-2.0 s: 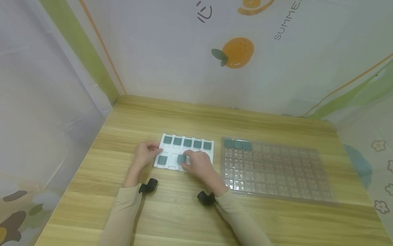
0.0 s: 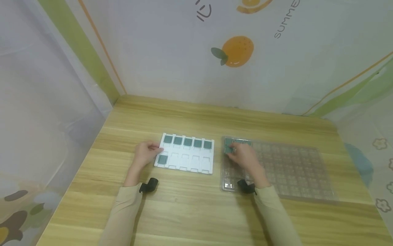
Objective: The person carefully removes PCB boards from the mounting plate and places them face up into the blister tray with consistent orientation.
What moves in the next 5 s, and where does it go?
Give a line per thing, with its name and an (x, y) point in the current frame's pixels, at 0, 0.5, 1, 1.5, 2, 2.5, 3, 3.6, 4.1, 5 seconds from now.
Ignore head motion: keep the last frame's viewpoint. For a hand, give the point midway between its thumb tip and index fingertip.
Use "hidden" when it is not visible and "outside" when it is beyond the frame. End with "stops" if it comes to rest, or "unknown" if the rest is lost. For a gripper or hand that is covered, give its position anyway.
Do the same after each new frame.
right hand: (226, 152) (227, 151) (227, 152) (226, 151) (220, 151) (212, 154) (201, 156) (188, 157) (176, 159) (162, 159)

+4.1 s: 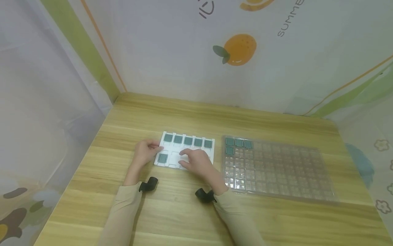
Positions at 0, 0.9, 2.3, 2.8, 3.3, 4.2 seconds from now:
small green square PCB: (163, 158) (163, 158) (164, 158) (173, 157) (181, 156) (200, 150)
right hand: (177, 158) (162, 158) (163, 160) (170, 157) (178, 156) (198, 152)

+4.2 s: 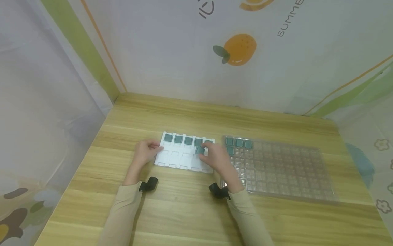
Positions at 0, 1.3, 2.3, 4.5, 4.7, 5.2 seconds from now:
small green square PCB: (200, 150) (230, 150) (240, 150) hidden hidden hidden
right hand: (198, 152) (226, 152) (239, 153) (221, 146) (218, 146) (211, 144)

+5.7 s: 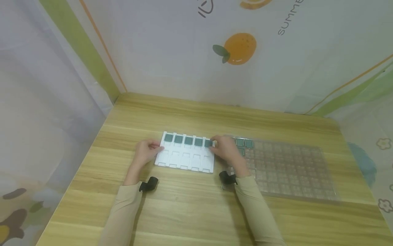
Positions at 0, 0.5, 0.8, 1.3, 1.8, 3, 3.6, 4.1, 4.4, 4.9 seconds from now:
small green square PCB: (209, 143) (209, 143) (209, 143) (209, 143) (209, 143) (219, 143) (229, 145) (237, 147) (241, 148) (247, 150)
right hand: (207, 144) (207, 144) (207, 144) (207, 144) (207, 144) (217, 145) (226, 147) (233, 148) (238, 150) (245, 151)

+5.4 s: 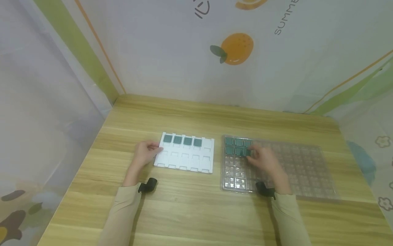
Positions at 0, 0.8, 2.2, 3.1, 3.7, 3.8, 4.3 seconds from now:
right hand: (245, 154) (247, 155) (248, 154) (248, 154) (246, 153) (244, 152) (234, 148)

